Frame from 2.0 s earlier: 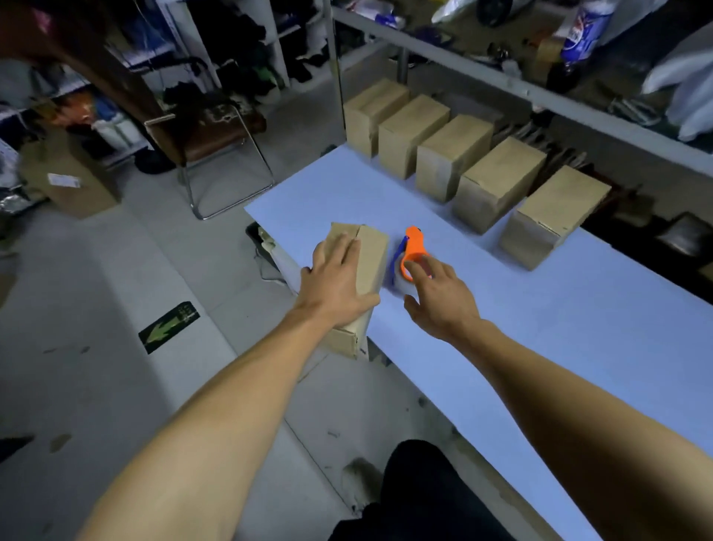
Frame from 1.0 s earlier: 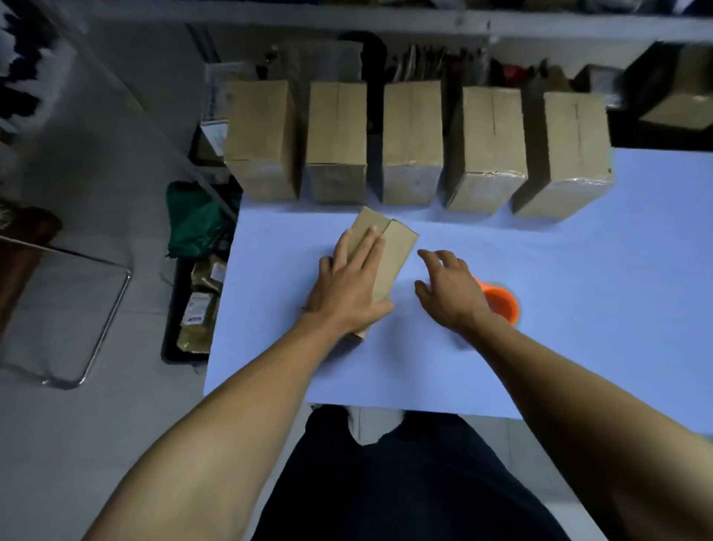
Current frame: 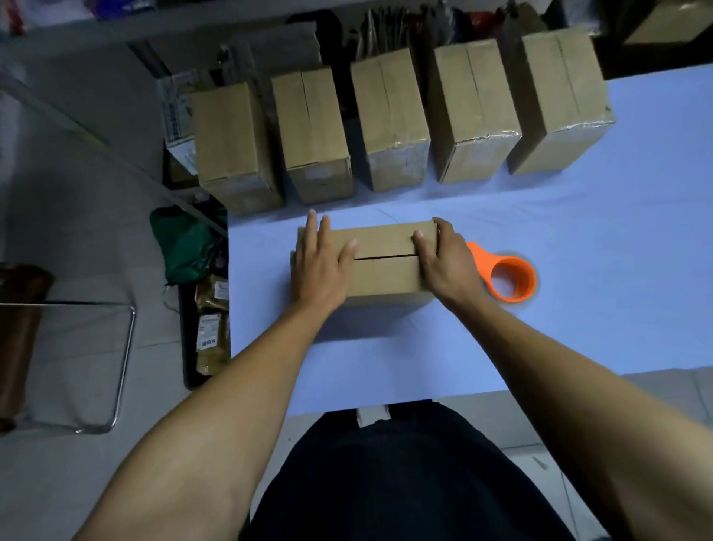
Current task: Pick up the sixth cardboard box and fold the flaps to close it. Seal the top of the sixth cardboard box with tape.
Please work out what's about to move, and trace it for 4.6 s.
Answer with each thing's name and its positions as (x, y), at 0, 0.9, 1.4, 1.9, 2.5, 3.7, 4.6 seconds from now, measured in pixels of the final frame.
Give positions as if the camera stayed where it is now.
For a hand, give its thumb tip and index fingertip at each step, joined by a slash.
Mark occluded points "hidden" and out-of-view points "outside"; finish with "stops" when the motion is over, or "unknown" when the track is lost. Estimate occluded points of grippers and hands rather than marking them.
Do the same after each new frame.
small brown cardboard box: (368, 263) (378, 264) (387, 264) (385, 278) (367, 295) (366, 306) (366, 306)
orange and blue tape dispenser: (501, 273) (501, 273) (494, 270) (475, 225) (403, 241) (339, 253) (341, 249)
left hand: (351, 238)/(325, 215) (383, 270)/(376, 225) (381, 271)/(373, 237) (383, 276)/(382, 238) (348, 264)/(337, 234) (297, 247)/(313, 261) (302, 243)/(308, 247)
right hand: (421, 231)/(435, 223) (459, 239)/(458, 239) (479, 297)/(488, 249) (454, 250)/(483, 222) (393, 255)/(407, 226) (331, 266)/(322, 216) (332, 263)/(327, 213)

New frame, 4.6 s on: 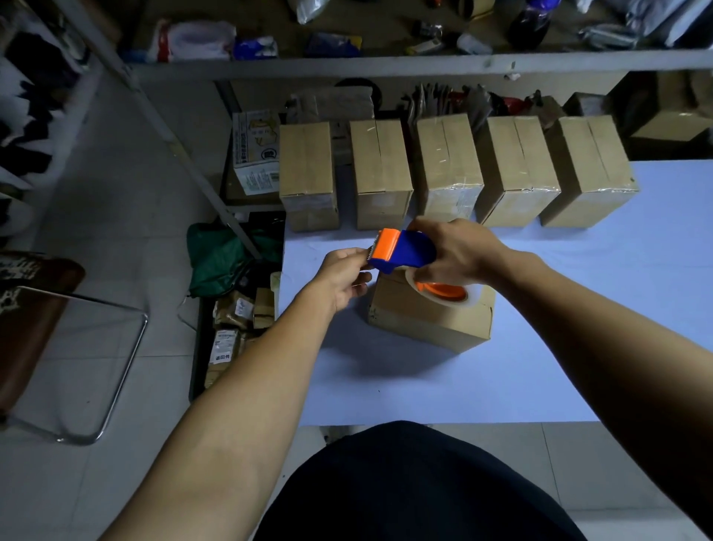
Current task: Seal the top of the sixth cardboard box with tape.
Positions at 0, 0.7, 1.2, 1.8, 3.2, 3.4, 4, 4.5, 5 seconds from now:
small brown cardboard box: (430, 312) (430, 312) (430, 312) (441, 316) (441, 311) (437, 312) (432, 314) (447, 329) (444, 323)
orange and blue tape dispenser: (417, 259) (408, 269) (411, 272) (411, 272) (457, 275) (454, 282) (483, 314) (491, 327) (500, 329)
left hand: (372, 254)/(378, 258) (370, 289)/(377, 281) (369, 294)/(379, 291) (374, 299)/(380, 299) (390, 273)/(388, 265) (389, 279)/(390, 267) (383, 279)/(390, 272) (427, 285)/(434, 260) (431, 287)/(429, 258)
right hand: (408, 270)/(406, 228) (404, 280)/(392, 242) (402, 282)/(393, 243) (399, 285)/(397, 247) (443, 285)/(442, 252) (438, 292)/(439, 259) (477, 326)/(475, 287) (478, 333)/(485, 309) (491, 336)/(493, 305)

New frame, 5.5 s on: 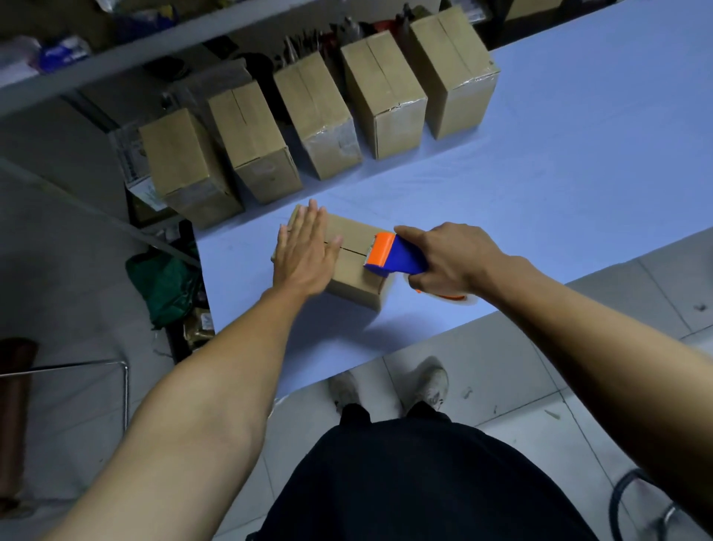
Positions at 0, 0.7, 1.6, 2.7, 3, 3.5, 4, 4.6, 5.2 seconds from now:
small brown cardboard box: (340, 257) (305, 244) (311, 246) (308, 244) (308, 244) (307, 241) (301, 238) stops
orange and blue tape dispenser: (403, 257) (366, 242) (403, 258) (402, 262) (405, 264) (390, 263) (379, 259) (364, 251) (367, 255)
left hand: (333, 234)/(317, 207) (324, 226)/(318, 204) (342, 232)/(323, 210) (355, 235)/(343, 209) stops
right hand: (410, 270)/(399, 229) (375, 254)/(356, 207) (410, 269)/(397, 223) (408, 280)/(399, 231) (410, 281)/(401, 230) (403, 273)/(396, 247) (382, 257)/(384, 242) (373, 255)/(379, 252) (376, 258)/(383, 250)

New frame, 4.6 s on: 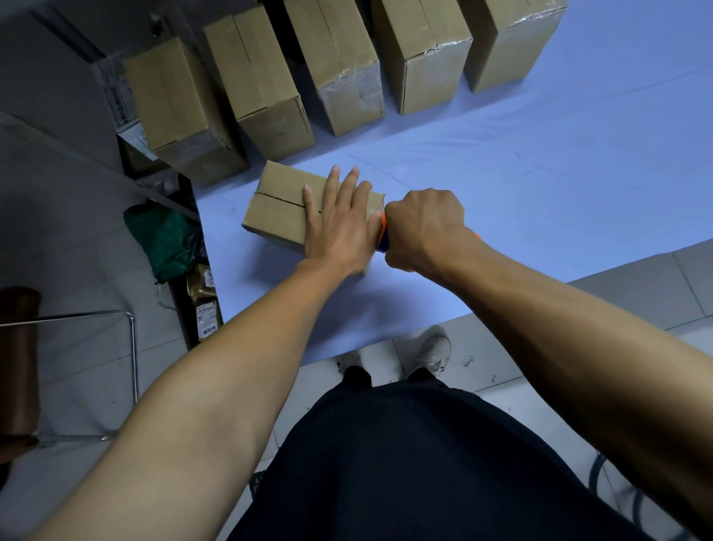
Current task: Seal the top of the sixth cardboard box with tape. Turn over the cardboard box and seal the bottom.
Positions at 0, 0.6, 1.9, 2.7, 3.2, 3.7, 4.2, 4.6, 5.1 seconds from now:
small brown cardboard box: (312, 213) (312, 212) (309, 221) (351, 288) (364, 287) stops
orange and blue tape dispenser: (385, 231) (390, 235) (422, 218) (416, 209) (398, 194) (374, 185) (367, 179) (360, 184) (368, 183)
left hand: (372, 209)/(363, 183) (373, 214)/(362, 182) (373, 220)/(360, 185) (328, 230)/(311, 236) (298, 209)/(298, 211) (320, 177)/(330, 182) (310, 161)/(324, 175) (310, 176)/(319, 175) (294, 172)/(321, 184)
right hand: (396, 235)/(403, 233) (399, 239)/(408, 232) (413, 236)/(432, 211) (413, 234)/(419, 184) (395, 219)/(386, 158) (363, 212)/(352, 138) (358, 209)/(351, 135) (349, 218)/(340, 143) (356, 214)/(347, 134)

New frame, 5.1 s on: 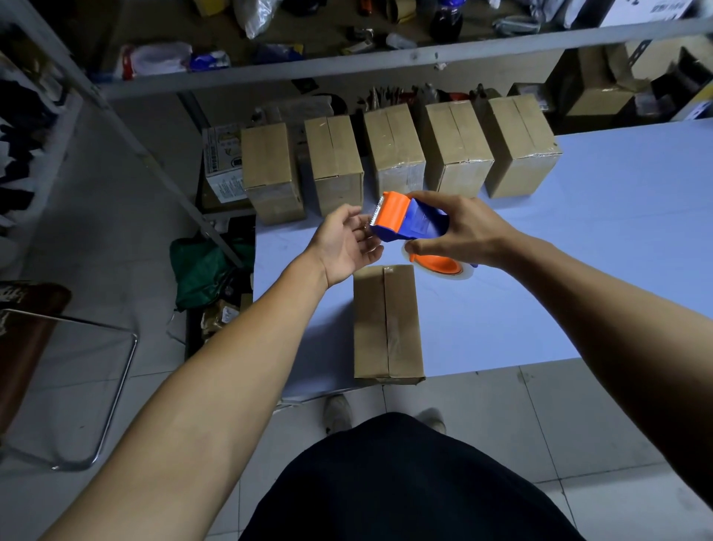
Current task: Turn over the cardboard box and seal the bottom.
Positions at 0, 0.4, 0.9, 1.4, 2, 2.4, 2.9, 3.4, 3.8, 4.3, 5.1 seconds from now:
orange and blue tape dispenser: (418, 225) (411, 232) (437, 252) (431, 255) (432, 255) (431, 256) (439, 259) (443, 261) (465, 269) (471, 278) (475, 280)
left hand: (363, 212)/(380, 224) (368, 228)/(372, 229) (346, 251)/(346, 256) (346, 257)/(345, 263) (348, 264)/(352, 270) (358, 264)/(361, 273) (384, 264)/(359, 251) (399, 283)/(372, 254) (397, 285)/(375, 255) (402, 286)/(387, 253) (416, 309)/(420, 265)
right hand: (406, 244)/(408, 192) (403, 251)/(401, 198) (440, 269)/(428, 229) (436, 270)/(418, 231) (436, 273)/(420, 234) (434, 273)/(419, 232) (439, 276)/(427, 233) (442, 277)/(428, 234) (459, 286)/(449, 245) (463, 293)/(455, 253) (465, 298)/(461, 256)

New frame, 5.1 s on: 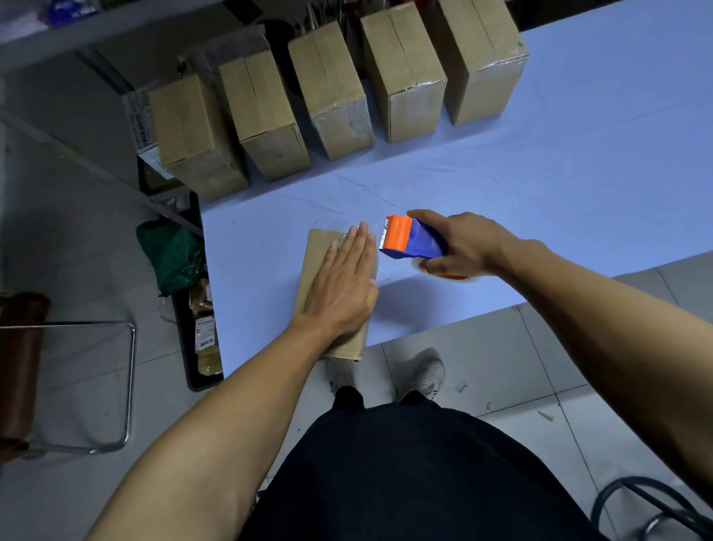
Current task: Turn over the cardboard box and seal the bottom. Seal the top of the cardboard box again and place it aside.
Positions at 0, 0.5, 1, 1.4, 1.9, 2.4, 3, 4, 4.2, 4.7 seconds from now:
small brown cardboard box: (334, 293) (334, 294) (334, 294) (333, 294) (334, 295) (336, 294) (335, 292) (319, 218) (316, 222) (316, 225)
orange and blue tape dispenser: (421, 240) (422, 244) (396, 236) (390, 238) (375, 259) (400, 225) (404, 234) (375, 257) stops
left hand: (368, 277)/(366, 228) (366, 278)/(365, 228) (367, 281)/(367, 228) (368, 282)/(366, 230) (366, 285)/(365, 240) (375, 281)/(380, 231) (330, 248)/(298, 231) (283, 189)/(278, 185) (285, 196)/(275, 189) (284, 206)/(283, 207)
right hand: (420, 256)/(412, 209) (420, 265)/(416, 213) (415, 242)/(414, 222) (388, 253)/(410, 232) (386, 271)/(392, 257) (390, 253)/(421, 212) (402, 242)/(402, 236) (337, 170)/(338, 159) (339, 180)/(341, 180) (335, 183)/(340, 193)

